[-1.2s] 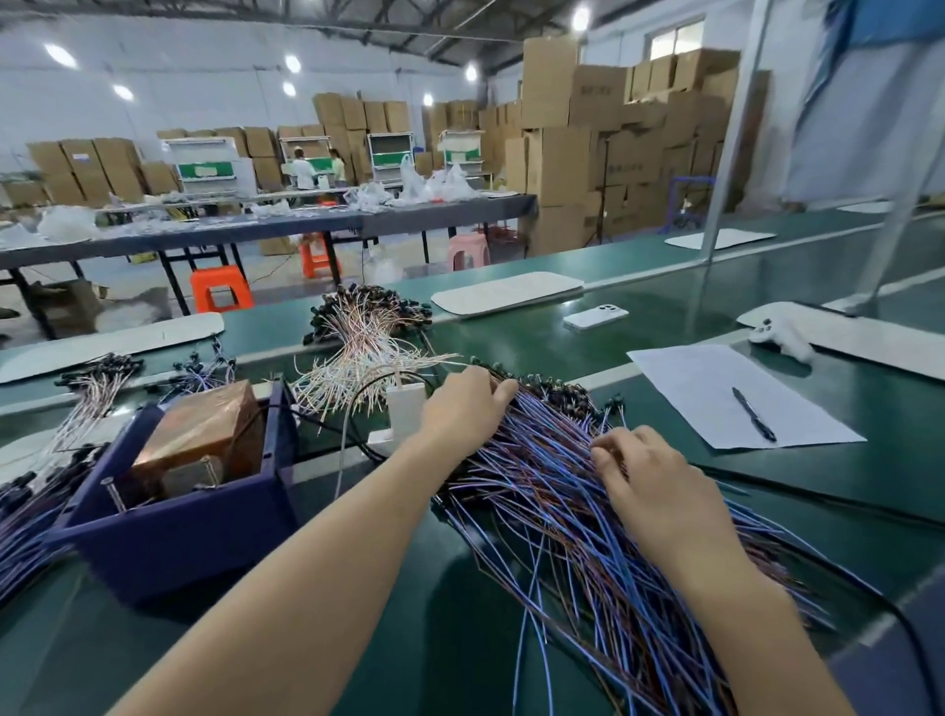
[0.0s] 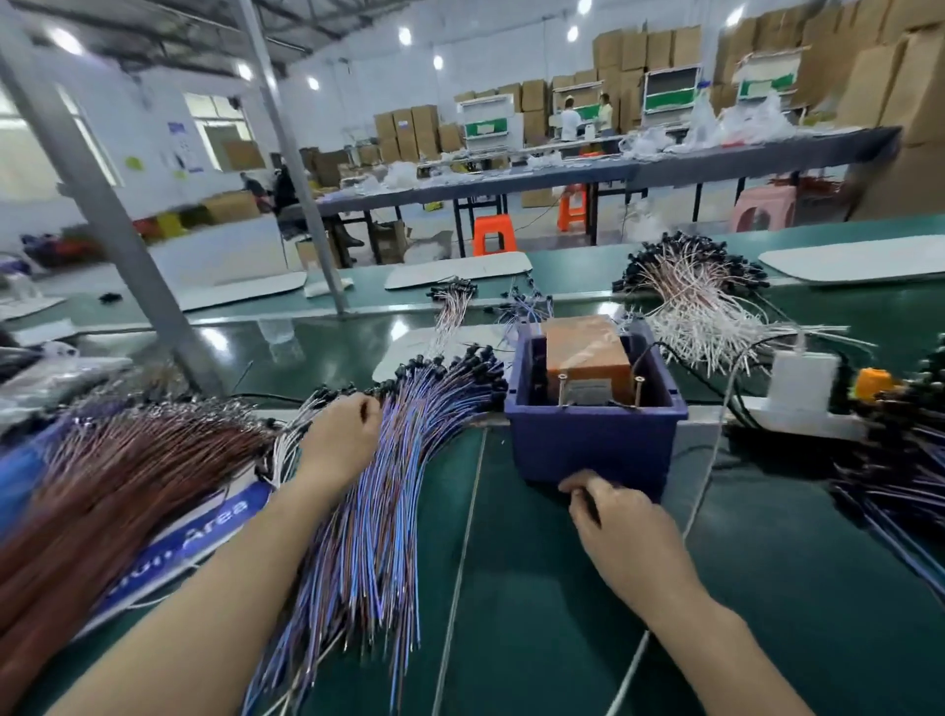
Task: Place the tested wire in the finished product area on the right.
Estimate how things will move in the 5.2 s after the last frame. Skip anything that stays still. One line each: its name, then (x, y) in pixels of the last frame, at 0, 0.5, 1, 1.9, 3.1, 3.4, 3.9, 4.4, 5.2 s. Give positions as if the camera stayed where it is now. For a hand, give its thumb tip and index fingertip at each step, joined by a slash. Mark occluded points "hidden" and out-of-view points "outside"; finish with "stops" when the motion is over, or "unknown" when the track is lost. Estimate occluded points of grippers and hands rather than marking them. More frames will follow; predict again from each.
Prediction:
blue and brown wire with black indicator lamp: hidden hidden (415, 223) (640, 475) (592, 513) (621, 548) (683, 588) (654, 588) (635, 569)
left hand: (372, 398)/(371, 419) (376, 399)/(379, 388) (410, 233)/(403, 199) (631, 480)/(631, 459) (551, 443)/(578, 416) (622, 477)/(660, 456) (612, 476)/(626, 444) (576, 461)/(580, 443) (538, 426)/(545, 413)
right hand: (575, 488)/(558, 483) (578, 491)/(559, 490) (607, 463)/(600, 431) (654, 470)/(677, 393) (629, 474)/(645, 419) (607, 490)/(670, 404) (655, 469)/(630, 424) (668, 458)/(637, 443) (671, 443)/(643, 451)

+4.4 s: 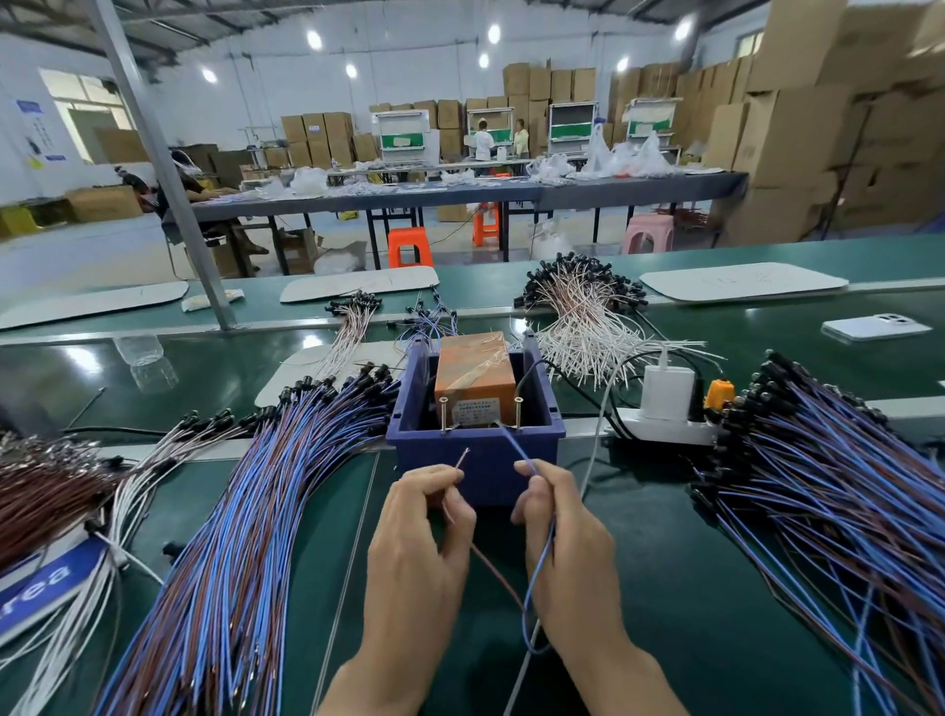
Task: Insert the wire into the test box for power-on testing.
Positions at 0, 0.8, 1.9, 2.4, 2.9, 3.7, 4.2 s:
blue and brown wire with black indicator lamp: (527, 620) (513, 599) (512, 611) (513, 611) (506, 630) (751, 350) (874, 150)
left hand: (453, 491)/(458, 471) (417, 455)/(424, 440) (420, 460)/(434, 450) (407, 463)/(418, 443) (376, 560)/(392, 490) (770, 376)/(752, 352) (806, 84)/(872, 90)
right hand: (539, 483)/(515, 467) (548, 464)/(524, 473) (542, 470)/(521, 483) (545, 477)/(522, 485) (543, 500)/(525, 496) (786, 190)/(769, 138) outside/(886, 284)

